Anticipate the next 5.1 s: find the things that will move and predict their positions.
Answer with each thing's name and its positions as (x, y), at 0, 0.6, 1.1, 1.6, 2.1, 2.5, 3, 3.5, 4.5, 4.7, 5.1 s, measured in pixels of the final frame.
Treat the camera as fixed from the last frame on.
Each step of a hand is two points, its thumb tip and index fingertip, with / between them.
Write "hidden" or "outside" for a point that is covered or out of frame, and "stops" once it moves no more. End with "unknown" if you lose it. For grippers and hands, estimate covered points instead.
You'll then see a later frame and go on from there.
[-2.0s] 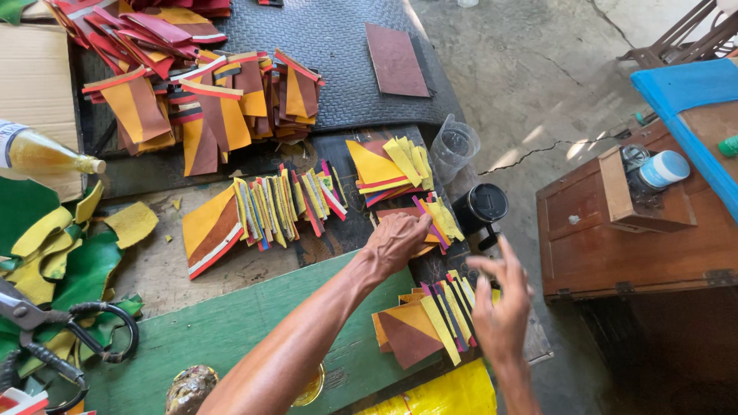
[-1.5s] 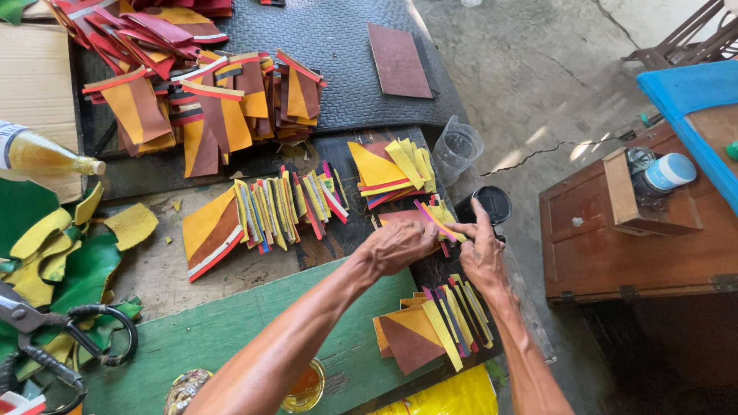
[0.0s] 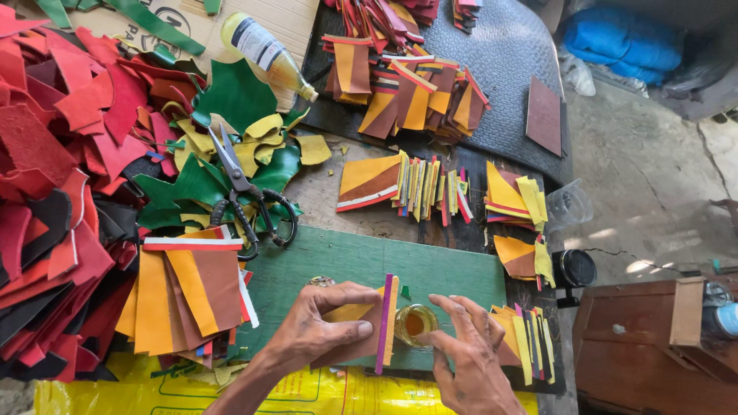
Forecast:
brown and yellow leather panel with purple trim: (360, 327) (385, 351) (388, 352) (385, 340) (388, 340) (385, 325) (383, 323) (386, 324) (384, 316) stops
left hand: (370, 331)/(380, 300) (393, 355)/(410, 319) (399, 357)/(415, 320) (397, 342)/(411, 306) (398, 342)/(411, 306) (394, 328)/(402, 290) (394, 324)/(400, 285) (397, 324)/(404, 284) (396, 316)/(399, 278) stops
right hand: (441, 356)/(422, 341) (439, 340)/(446, 306) (435, 341)/(438, 306) (435, 365)/(429, 321) (433, 359)/(430, 311) (414, 361)/(425, 329) (443, 371)/(433, 314) (443, 366)/(427, 317) (457, 382)/(428, 333) (450, 384)/(433, 329) (462, 383)/(439, 337)

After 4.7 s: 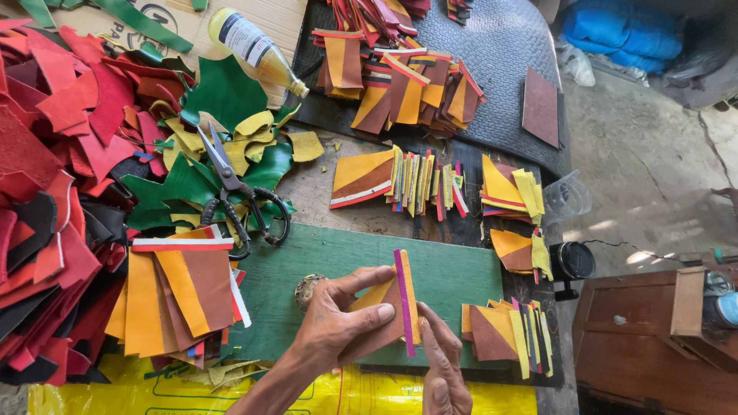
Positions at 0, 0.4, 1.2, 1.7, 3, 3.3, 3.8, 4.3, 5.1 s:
brown and yellow leather panel with purple trim: (378, 312) (375, 309) (372, 316) (372, 312) (426, 237) (511, 319) (517, 335) (511, 333) (509, 340)
left hand: (390, 314)/(394, 273) (388, 310)/(392, 272) (384, 316)/(389, 278) (385, 313)/(388, 275) (421, 216)/(433, 196) (520, 293)/(514, 269) (514, 319)/(502, 299) (506, 317)/(495, 300) (515, 257)/(522, 256)
right hand: (444, 377)/(427, 323) (456, 376)/(432, 331) (427, 353)/(427, 342) (427, 362)/(419, 338) (707, 384)/outside (618, 373)/(666, 356) (572, 351)/(603, 323) (543, 339)/(583, 312) (561, 260)/(587, 235)

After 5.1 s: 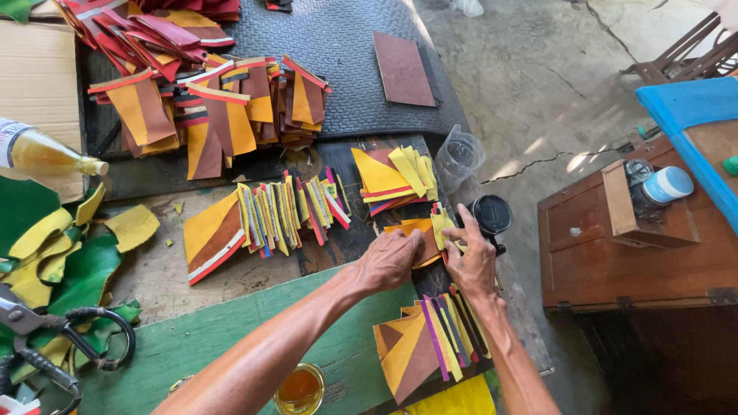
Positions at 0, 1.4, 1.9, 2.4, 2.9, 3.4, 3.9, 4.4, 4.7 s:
small yellow leather strip with green face: (442, 228) (420, 281) (253, 367) (230, 408) (265, 410) outside outside outside outside
left hand: (405, 255)/(411, 251) (413, 289)/(408, 293) (214, 395)/(210, 405) outside outside outside outside outside/(238, 409) outside/(239, 400)
right hand: (449, 241)/(463, 205) (423, 309)/(453, 262) outside/(274, 414) outside outside outside/(259, 412) outside outside outside

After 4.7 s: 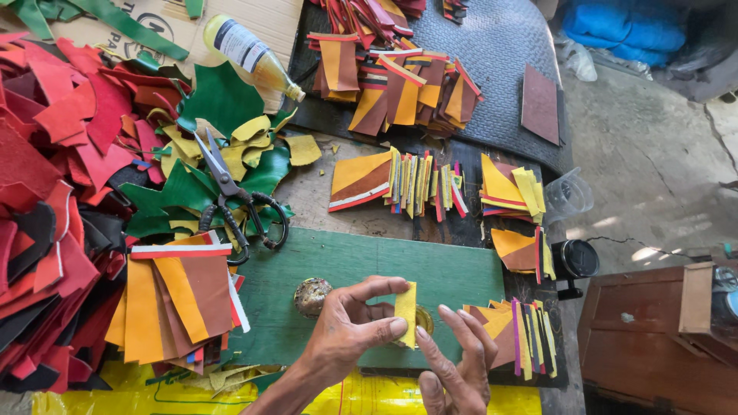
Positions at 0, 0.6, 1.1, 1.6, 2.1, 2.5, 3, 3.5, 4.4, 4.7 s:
small yellow leather strip with green face: (405, 314) (403, 306) (415, 324) (423, 309) (496, 303) (518, 334) stops
brown and yellow leather panel with red and black trim: (518, 250) (518, 250) (518, 250) (518, 250) (518, 250) (518, 250) (518, 250) (525, 249) (512, 209) (437, 231)
left hand: (403, 327)/(407, 288) (400, 317)/(403, 280) (410, 334)/(419, 296) (428, 318)/(428, 284) (506, 288)/(508, 279) (525, 316)/(511, 297) (538, 285)/(530, 271) (514, 257)/(526, 250) (520, 191)/(522, 176) (447, 234)/(448, 203)
right hand: (425, 366)/(418, 330) (433, 377)/(417, 341) (444, 335)/(433, 287) (452, 368)/(441, 318) (670, 395)/(694, 376) (559, 358)/(590, 335) (535, 347)/(577, 321) (586, 320)/(624, 300) (552, 266)/(581, 235) (562, 270)/(584, 239)

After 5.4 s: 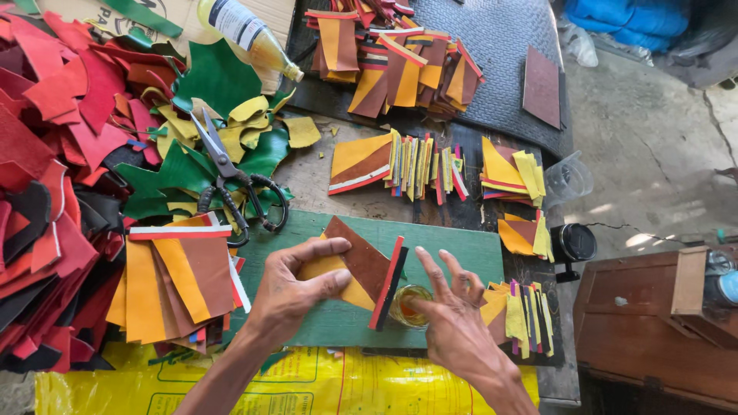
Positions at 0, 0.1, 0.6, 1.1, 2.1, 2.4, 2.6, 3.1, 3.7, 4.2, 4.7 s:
brown and yellow leather panel with red and black trim: (355, 269) (349, 271) (350, 279) (355, 288) (378, 296) (378, 294) (374, 286) (376, 283) (375, 281) (384, 292) (387, 292)
left hand: (347, 280)/(347, 251) (347, 286)/(347, 258) (354, 294)/(357, 266) (357, 298)/(364, 270) (379, 307)/(387, 277) (378, 305)/(386, 276) (374, 296)/(379, 266) (377, 293)/(380, 264) (378, 290)/(380, 262) (384, 301)/(390, 273) (388, 302)/(393, 273)
right hand: (441, 325)/(402, 303) (442, 328)/(407, 305) (439, 336)/(416, 320) (416, 332)/(411, 321) (436, 334)/(431, 288) (435, 336)/(432, 286) (425, 349)/(423, 298) (406, 342)/(426, 303) (408, 335)/(426, 315) (443, 347)/(435, 287) (442, 345)/(438, 287)

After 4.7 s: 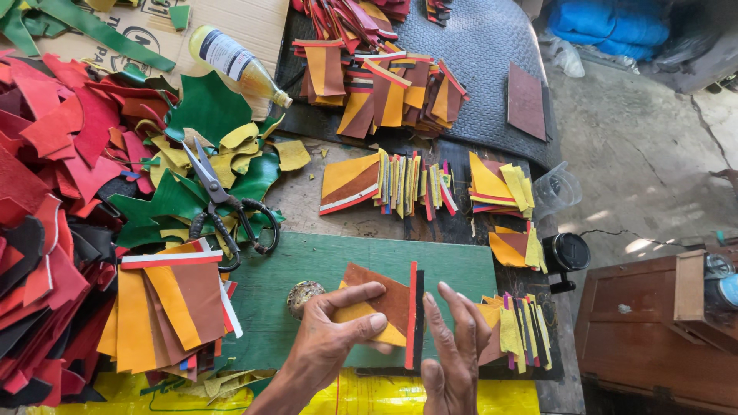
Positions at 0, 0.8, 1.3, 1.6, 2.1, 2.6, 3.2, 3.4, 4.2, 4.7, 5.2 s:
brown and yellow leather panel with red and black trim: (378, 308) (379, 265) (477, 295) (488, 318) (501, 318) (490, 321) stops
small yellow leather strip: (534, 248) (534, 248) (534, 248) (534, 248) (534, 248) (534, 248) (534, 248) (531, 246) (525, 257) (521, 266) (407, 261)
left hand: (379, 318)/(384, 289) (391, 281)/(384, 252) (474, 278)/(477, 261) (485, 303)/(482, 291) (488, 305)/(485, 294) (480, 291)/(474, 281) (524, 252)/(543, 239) (518, 256)/(539, 240) (510, 260)/(528, 248) (553, 242)/(549, 247) (406, 269)/(409, 250)
right hand: (432, 359)/(427, 301) (562, 380)/(563, 339) (656, 371)/(698, 357) (591, 356)/(618, 337) (555, 343)/(588, 311) (525, 334)/(574, 304) (570, 282)/(608, 258) (559, 263)/(595, 237) (560, 256)/(594, 229) (559, 262)/(618, 241) (445, 359)/(417, 336)

